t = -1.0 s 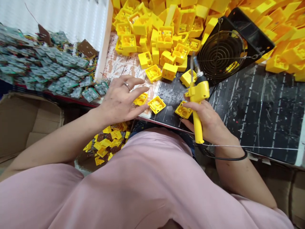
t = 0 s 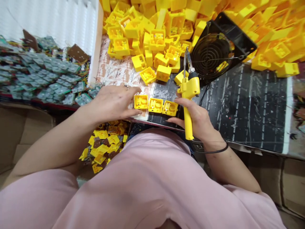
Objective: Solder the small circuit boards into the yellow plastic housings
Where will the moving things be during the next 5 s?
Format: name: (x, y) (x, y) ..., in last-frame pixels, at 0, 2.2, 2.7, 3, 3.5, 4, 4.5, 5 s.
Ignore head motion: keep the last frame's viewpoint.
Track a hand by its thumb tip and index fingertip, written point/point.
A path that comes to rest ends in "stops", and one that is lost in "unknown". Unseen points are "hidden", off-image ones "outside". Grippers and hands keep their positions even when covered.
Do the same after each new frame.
yellow soldering gun: (189, 95) (253, 121) (222, 110) (209, 105) (183, 96) (178, 101) (218, 115) (209, 130)
yellow plastic housing: (141, 102) (154, 108) stops
yellow plastic housing: (170, 108) (182, 111) stops
small green circuit board with wires: hidden hidden hidden hidden (77, 63) (136, 105) hidden hidden
left hand: (139, 109)/(134, 90) (275, 129)/(263, 128) (125, 88)/(127, 82) (96, 81)/(100, 80) (66, 34)/(76, 47) (140, 105)/(143, 107) (142, 109)/(143, 112) (143, 110)/(142, 112)
right hand: (168, 120)/(173, 102) (176, 147)/(177, 135) unknown

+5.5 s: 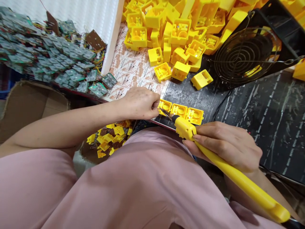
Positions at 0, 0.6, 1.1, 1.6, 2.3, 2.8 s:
yellow soldering gun: (214, 157) (227, 150) (233, 152) (233, 151) (225, 146) (207, 142)
left hand: (153, 108)/(151, 109) (153, 108)/(149, 108) (152, 107)/(150, 107) (152, 107)/(154, 95) (154, 101)/(155, 101) (153, 102)/(153, 103)
right hand: (182, 139)/(192, 142) (199, 137)/(206, 129) (219, 154)/(236, 126) (219, 135)/(229, 126) (204, 132)/(219, 126) (184, 131)/(194, 135)

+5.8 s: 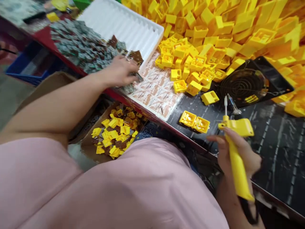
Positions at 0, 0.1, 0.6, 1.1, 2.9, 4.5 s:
yellow soldering gun: (236, 145) (230, 135) (203, 117) (221, 129) (230, 158) (235, 152)
yellow plastic housing: (201, 125) (201, 125) (193, 126) (196, 127) (200, 123) (200, 123)
small green circuit board with wires: (137, 76) (137, 70) (165, 111) (163, 109) hidden hidden
left hand: (138, 81)/(136, 79) (141, 73)/(137, 70) (162, 101)/(165, 109) (160, 98)/(154, 97) (175, 115)/(173, 116) (176, 112)/(175, 113)
right hand: (213, 135)/(220, 126) (208, 133)/(212, 126) (183, 127)/(191, 113) (195, 131)/(205, 123) (207, 144)/(219, 148) (213, 144)/(230, 133)

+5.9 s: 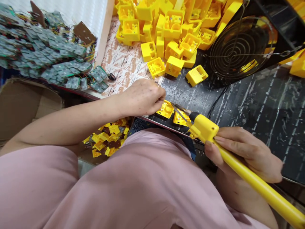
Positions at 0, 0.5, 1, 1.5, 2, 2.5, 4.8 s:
yellow soldering gun: (226, 155) (233, 140) (240, 125) (207, 110) (208, 107) (184, 92) hidden
yellow plastic housing: (166, 109) (166, 109) (147, 110) hidden hidden hidden hidden
yellow plastic housing: (182, 118) (182, 118) (182, 118) (183, 117) (181, 116) hidden (188, 114)
yellow plastic housing: (156, 67) (156, 67) (156, 67) (154, 73) (170, 105) (169, 106) (171, 109)
left hand: (158, 99)/(156, 102) (158, 98)/(156, 101) (143, 118)/(154, 106) (159, 85)/(159, 66) (118, 81)/(121, 79) outside/(117, 9) (161, 105)/(159, 109)

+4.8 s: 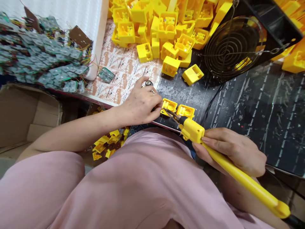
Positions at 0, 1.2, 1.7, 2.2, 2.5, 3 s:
yellow soldering gun: hidden (220, 156) (235, 142) (256, 121) (237, 141) (220, 151)
left hand: (159, 105)/(157, 109) (161, 106)/(157, 110) (161, 106)/(157, 109) (153, 90)/(146, 90) (157, 98)/(157, 100) (162, 102)/(161, 104)

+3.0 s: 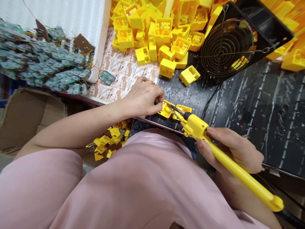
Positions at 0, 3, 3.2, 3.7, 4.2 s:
yellow soldering gun: (214, 149) (221, 118) (202, 109) (209, 115) (263, 123)
yellow plastic housing: (183, 112) (183, 112) (180, 113) (167, 107) (167, 107)
small green circuit board with wires: hidden (134, 101) (130, 97) (125, 94) (120, 88)
left hand: (160, 103)/(159, 104) (133, 88)/(127, 90) (134, 96)/(134, 97) (133, 94)/(136, 97) (127, 89)/(129, 91)
right hand: (197, 136)/(202, 129) (195, 123)/(195, 116) (181, 121)/(186, 110) (178, 122)/(181, 113) outside/(278, 108)

